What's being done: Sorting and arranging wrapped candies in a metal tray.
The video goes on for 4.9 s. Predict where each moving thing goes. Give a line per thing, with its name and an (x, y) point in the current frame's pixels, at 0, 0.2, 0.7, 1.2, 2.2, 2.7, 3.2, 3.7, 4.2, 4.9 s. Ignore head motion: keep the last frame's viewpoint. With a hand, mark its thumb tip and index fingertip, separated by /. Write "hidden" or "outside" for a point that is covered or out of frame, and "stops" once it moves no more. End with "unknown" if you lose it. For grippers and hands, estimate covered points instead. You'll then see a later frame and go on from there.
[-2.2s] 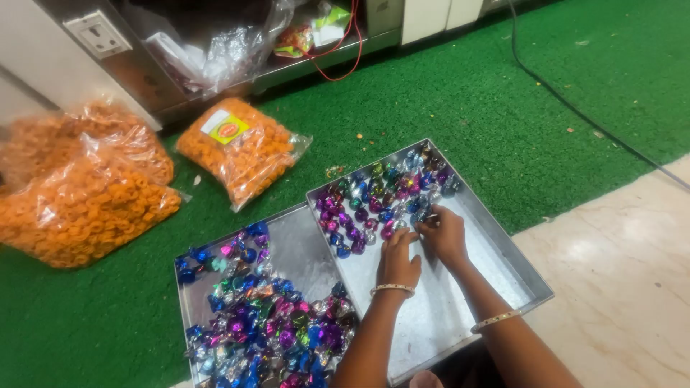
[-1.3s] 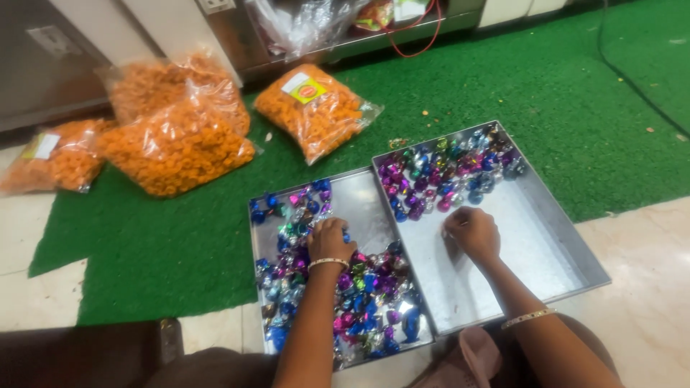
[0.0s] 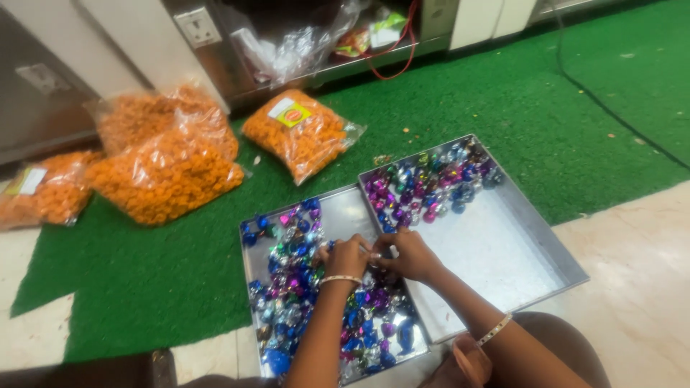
copper foil-wrapped candy: hidden hidden hidden hidden hidden hidden (328, 252) (395, 206) (455, 231) (475, 232)
dark blue foil-wrapped candy: hidden hidden hidden hidden hidden (346, 258) (385, 233) (424, 208) (469, 211) (477, 203)
silver-blue foil-wrapped candy: (367, 251) (387, 231) (478, 211) (483, 193) (464, 198) (464, 198) (464, 198) (464, 198) hidden hidden
left hand: (374, 255)/(369, 250) (388, 228)/(381, 226) (434, 250)/(436, 243) (432, 257)/(434, 243) (359, 241)/(354, 236) (328, 264)/(314, 247) (333, 260)/(322, 253) (407, 210)/(394, 204) (468, 231)/(460, 228) (489, 235)/(479, 225)
right hand: (374, 261)/(378, 250) (385, 245)/(386, 233) (469, 213)/(483, 207) (477, 201)/(481, 181) (398, 222)/(406, 217) (333, 271)/(317, 234) (345, 267)/(326, 230) (418, 207)/(422, 199) (473, 207)/(474, 202) (485, 198)/(482, 186)

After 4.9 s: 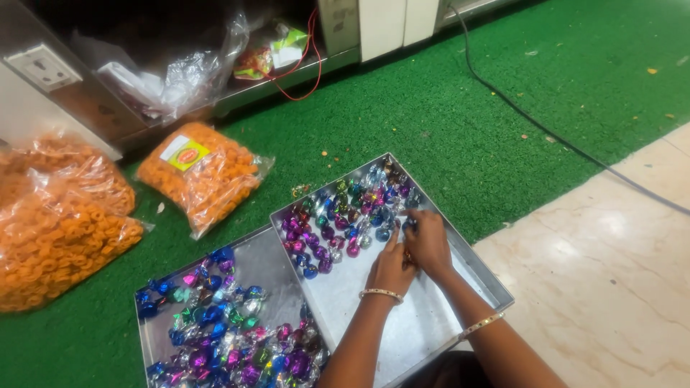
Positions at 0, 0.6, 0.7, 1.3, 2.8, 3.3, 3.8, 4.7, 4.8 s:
copper foil-wrapped candy: (409, 258) (412, 256) (409, 253) (396, 234) (425, 209) stops
left hand: (416, 265)/(407, 254) (416, 261)/(405, 253) (415, 258)/(406, 253) (396, 243)/(394, 230) (293, 267)/(297, 261) (252, 332)/(224, 306) (254, 350)/(246, 325) (256, 329)/(246, 328) (253, 337)/(242, 332)
right hand: (407, 227)/(402, 214) (410, 221)/(407, 206) (412, 219)/(410, 202) (399, 234)/(392, 226) (348, 244)/(350, 226) (260, 326)/(244, 298) (269, 328)/(255, 308) (275, 331)/(260, 311) (273, 331)/(263, 311)

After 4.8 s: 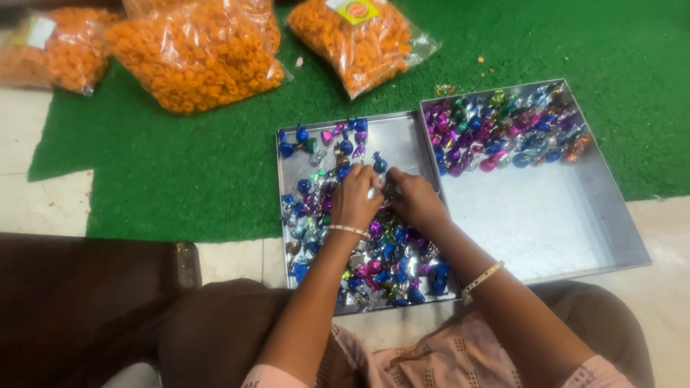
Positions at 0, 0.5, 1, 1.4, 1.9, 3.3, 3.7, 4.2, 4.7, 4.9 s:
left hand: (380, 196)/(373, 188) (351, 233)/(363, 198) (360, 219)/(351, 180) (335, 198)/(344, 174) (332, 192)/(333, 155) (314, 166)/(309, 149) (322, 174)/(294, 129) (321, 164)/(318, 148) (319, 173)/(309, 144) (327, 169)/(324, 147)
right hand: (392, 200)/(390, 179) (383, 277)/(364, 194) (368, 227)/(369, 173) (364, 195)/(361, 170) (336, 226)/(331, 161) (346, 149)/(349, 128) (338, 188)/(320, 147) (359, 133)/(358, 128) (315, 172)/(315, 143) (332, 173)/(335, 153)

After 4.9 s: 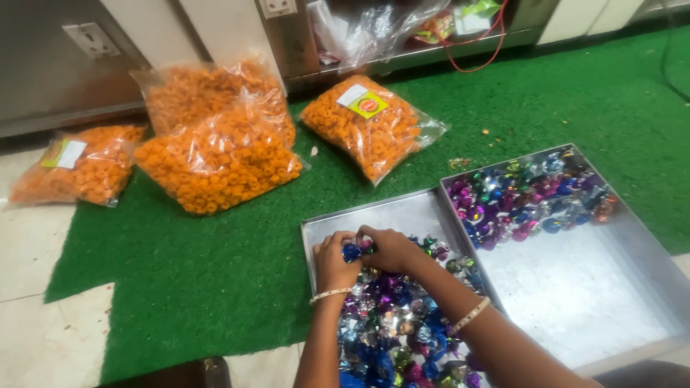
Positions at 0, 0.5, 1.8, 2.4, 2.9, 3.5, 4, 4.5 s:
round blue foil-wrapped candy: hidden hidden hidden hidden hidden hidden (391, 249) (480, 235)
left hand: (356, 259)/(350, 238) (390, 294)/(378, 241) (367, 331)/(360, 243) (361, 281)/(358, 247) (364, 264)/(373, 248) (360, 266)/(371, 264) (386, 257)/(385, 244) (408, 268)/(409, 247)
right hand: (361, 263)/(361, 241) (407, 328)/(390, 252) (445, 346)/(402, 265) (413, 283)/(403, 269) (401, 302)/(386, 284) (426, 254)/(424, 243) (402, 273)/(385, 253) (471, 246)/(474, 234)

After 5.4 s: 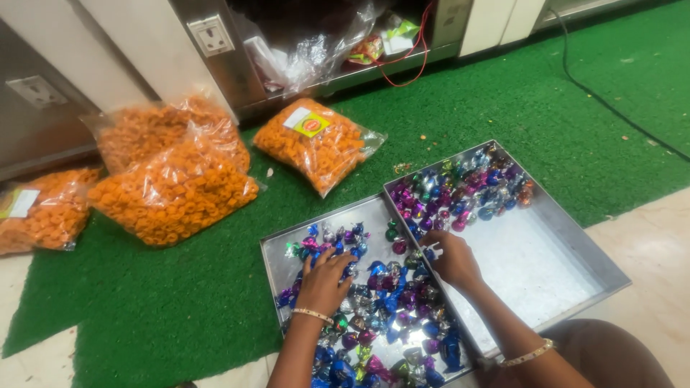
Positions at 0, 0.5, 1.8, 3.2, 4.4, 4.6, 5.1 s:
round blue foil-wrapped candy: (430, 253) (421, 240) (429, 253) stops
blue foil-wrapped candy: hidden hidden hidden hidden (443, 234) (452, 244) (446, 248)
right hand: (433, 259)/(422, 241) (426, 246)/(419, 234) (367, 290)/(364, 270) (376, 295)/(383, 250) (435, 243)/(439, 228) (448, 250)/(451, 239) (430, 251)/(443, 220)

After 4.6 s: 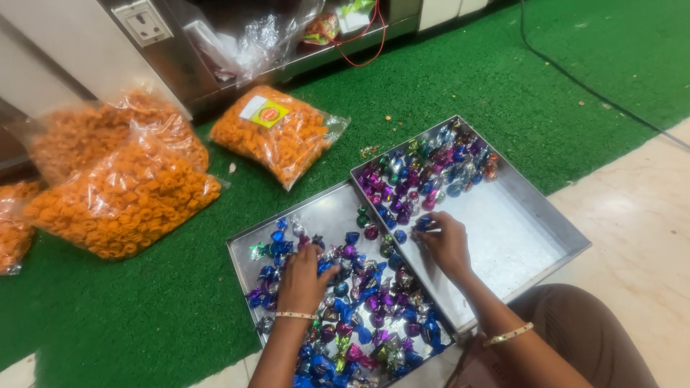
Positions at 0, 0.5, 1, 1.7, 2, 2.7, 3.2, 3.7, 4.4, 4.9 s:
blue foil-wrapped candy: hidden hidden (334, 254) (435, 213) (432, 216) stops
silver foil-wrapped candy: hidden hidden hidden hidden hidden (426, 212) (451, 200) (449, 209) stops
left hand: (333, 268)/(321, 252) (320, 279)/(320, 261) (332, 251)/(327, 249) (340, 288)/(325, 279) (330, 277)/(318, 273) (425, 206)/(419, 202) (411, 238)/(413, 221) (417, 232)/(414, 220) (418, 228)/(411, 222) (386, 229)/(380, 219)
right hand: (418, 232)/(420, 221) (400, 236)/(410, 204) (331, 271)/(325, 249) (429, 221)/(432, 202) (428, 219)/(427, 207) (430, 216)/(427, 201) (443, 209)/(444, 194) (446, 215)/(445, 200) (447, 223)/(445, 197) (460, 217)/(454, 184)

